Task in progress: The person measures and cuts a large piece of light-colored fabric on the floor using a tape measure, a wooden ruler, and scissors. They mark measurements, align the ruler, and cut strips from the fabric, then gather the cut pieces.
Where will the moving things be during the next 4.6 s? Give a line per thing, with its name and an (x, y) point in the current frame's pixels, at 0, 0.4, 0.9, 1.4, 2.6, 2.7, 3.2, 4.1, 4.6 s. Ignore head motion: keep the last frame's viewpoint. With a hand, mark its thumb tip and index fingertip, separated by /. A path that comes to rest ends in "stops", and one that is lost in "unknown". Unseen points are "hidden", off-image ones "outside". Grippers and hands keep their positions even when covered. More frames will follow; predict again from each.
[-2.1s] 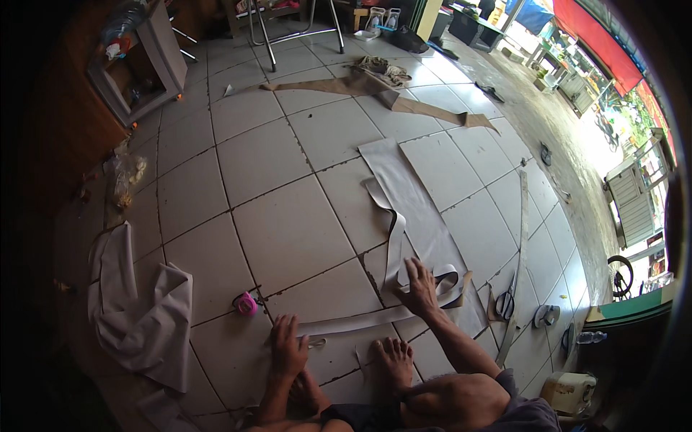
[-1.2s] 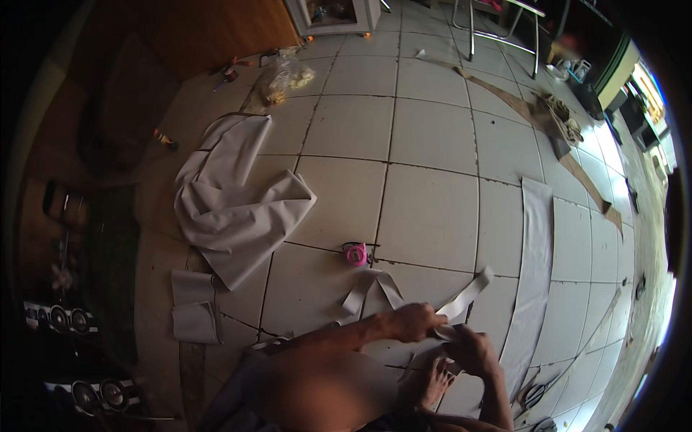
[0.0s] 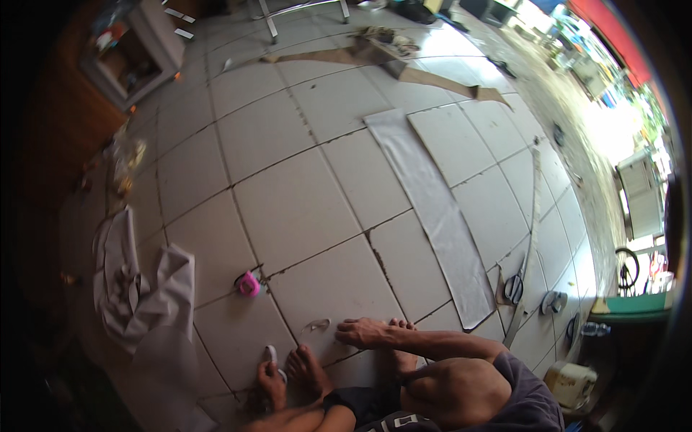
wide white fabric panel: (441, 214) (441, 214) (441, 214) (444, 226) (413, 266) (420, 264) (403, 267) (400, 265) (394, 267)
bunch of thin fabric trimmings: (272, 365) (307, 300) (493, 185) (516, 172) stops
left hand: (272, 358)/(271, 361) (304, 301)/(305, 300) (281, 309)/(275, 295) (241, 278)/(231, 269) (277, 241)/(275, 222) (269, 231)/(267, 211) (262, 191)/(254, 178) (263, 175)/(257, 180) (259, 176)/(255, 180)
right hand: (343, 342)/(337, 336) (333, 323)/(333, 319) (498, 235)/(508, 227) (414, 265)/(427, 246) (462, 327)/(461, 331) (474, 323)/(471, 327) (466, 326)/(463, 329) stops

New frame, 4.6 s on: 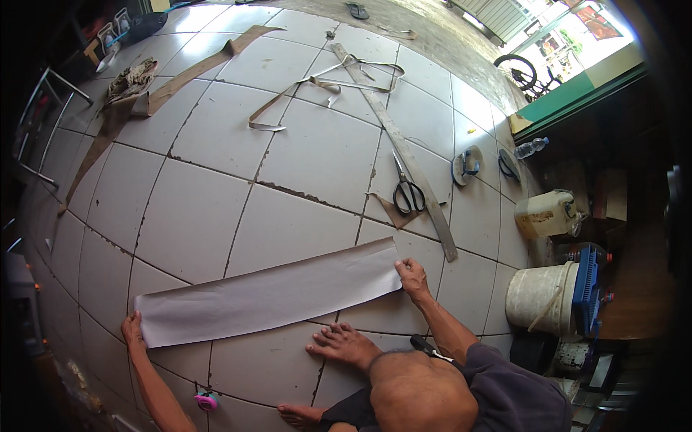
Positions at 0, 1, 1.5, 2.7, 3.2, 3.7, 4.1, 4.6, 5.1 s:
wide white fabric panel: (269, 299) (269, 298) (273, 299) (265, 308) (281, 303) (278, 301) (262, 303) (252, 331) (266, 337)
black-handled scissors: (405, 189) (405, 189) (405, 189) (405, 189) (407, 186) (409, 184) (393, 181) (214, 308) (217, 320)
left hand: (136, 308)/(139, 311) (138, 309)/(135, 313) (162, 312)/(147, 296) (177, 308)/(155, 298) (170, 308)/(149, 301) (156, 302)/(148, 305) (149, 301)/(150, 303) (162, 309)/(160, 302) (193, 321)/(152, 283)
right hand: (397, 262)/(399, 268) (397, 260)/(401, 266) (309, 304)/(302, 278) (381, 269)/(387, 245) (397, 266)/(407, 243) (415, 190)/(422, 178) (398, 195)/(405, 180) (252, 309)/(251, 270) (253, 317)/(253, 279)

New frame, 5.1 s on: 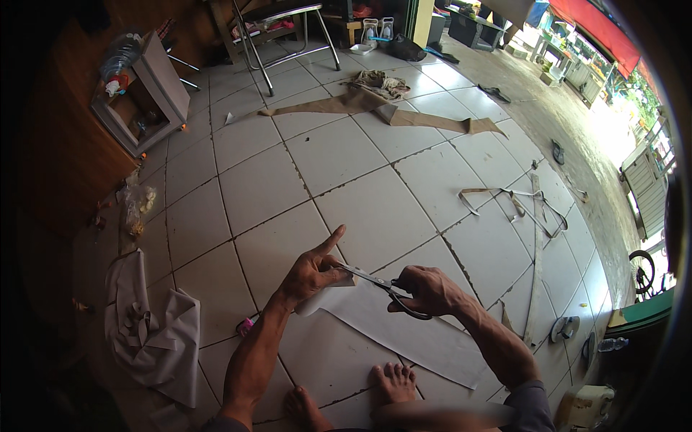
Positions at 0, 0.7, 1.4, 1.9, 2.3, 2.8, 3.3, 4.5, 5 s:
wide white fabric panel: (383, 329) (402, 334) (409, 333) (395, 325) (397, 326) (404, 332) (424, 342) (377, 314) (367, 311)
black-handled scissors: (387, 287) (385, 266) (375, 267) (410, 246) (414, 248) (417, 273) (424, 297) (502, 319) (510, 333)
left hand: (343, 276)/(339, 227) (366, 281)/(358, 231) (382, 294)/(364, 237) (338, 271)/(337, 267) (342, 257)/(343, 256) (367, 268)/(370, 267) (387, 291)/(371, 241) (273, 247)/(272, 245) (312, 253)/(304, 234)
right hand: (390, 309)/(410, 289) (374, 291)/(385, 267) (384, 280)/(387, 267) (409, 263)/(415, 250) (412, 270)/(421, 256) (417, 296)/(434, 279) (431, 319)/(442, 295) (498, 331)/(507, 328) (460, 345)/(477, 330)

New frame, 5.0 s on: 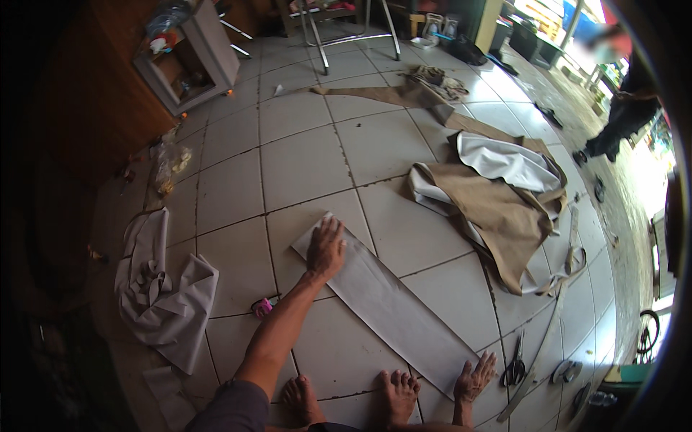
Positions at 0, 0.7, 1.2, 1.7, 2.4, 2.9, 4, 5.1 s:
wide white fabric panel: (387, 312) (398, 317) (405, 313) (426, 303) (426, 313) (442, 322) (442, 322) (434, 308)
pink tape measure: (263, 308) (263, 308) (263, 308) (263, 308) (263, 308) (269, 312) (348, 374) (366, 343)
large brown fabric with white backing: (493, 203) (493, 203) (493, 203) (498, 183) (284, 190) (277, 193) stops
left hand: (344, 243)/(340, 222) (339, 240)/(329, 214) (367, 273)/(363, 247) (403, 230)/(401, 195) (259, 271)/(242, 242) (279, 318)/(270, 299) (358, 379)/(361, 374) (380, 341)/(372, 343)
right hand: (468, 365)/(487, 354) (480, 376)/(497, 370) (488, 291)/(510, 273) (545, 181)/(539, 182) (429, 345)/(439, 322) (449, 380)/(463, 360) (409, 338)/(410, 343) (442, 325)/(442, 315)

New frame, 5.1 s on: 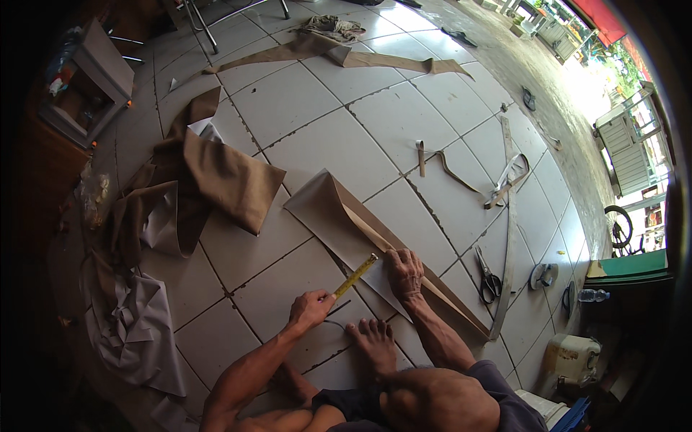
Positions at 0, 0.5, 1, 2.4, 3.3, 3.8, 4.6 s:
wide white fabric panel: (376, 246) (377, 245) (376, 245) (381, 257) (414, 230) (440, 223) (437, 226)
pink tape measure: (322, 302) (345, 286) (346, 286) (328, 297) (314, 309) (315, 306) (305, 314)
left hand: (334, 295)/(329, 300) (351, 282)/(347, 281) (353, 280)/(349, 279) (331, 280)/(337, 287) (314, 288)/(322, 292) (319, 292)/(325, 287) (300, 286)/(315, 285)
right hand: (393, 261)/(389, 251) (395, 264)/(393, 249) (391, 267)/(387, 246) (390, 272)/(397, 248) (399, 246)/(409, 226) (422, 224)/(434, 209) unknown

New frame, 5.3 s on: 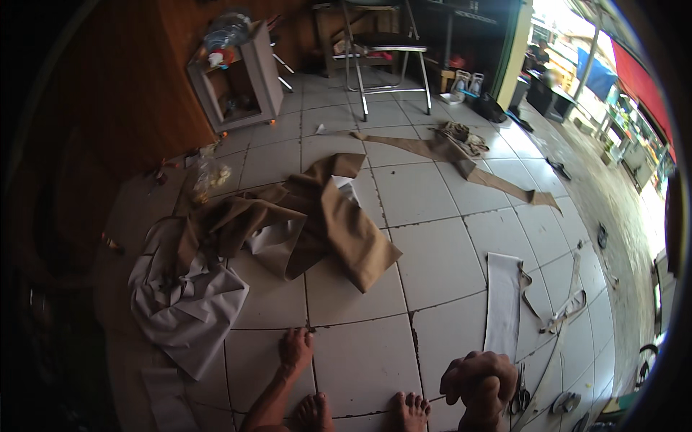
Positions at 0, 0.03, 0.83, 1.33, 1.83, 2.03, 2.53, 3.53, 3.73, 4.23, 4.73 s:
large brown fabric with white backing: (301, 221) (301, 221) (318, 270) (341, 323) (348, 336) (365, 331) (420, 52) (412, 294) (410, 283) (397, 275) (364, 289)
left hand: (311, 334)/(306, 330) (305, 331)/(298, 326) (408, 380)/(408, 374) (305, 331)/(292, 313) (178, 288)/(172, 279) (149, 268)/(152, 261) unknown
right hand: (495, 389)/(454, 380) (486, 380)/(448, 370) (409, 339)/(432, 321) (456, 400)/(457, 402) (565, 360)/(561, 353) (607, 332)/(604, 330) (506, 327)/(508, 320) unknown

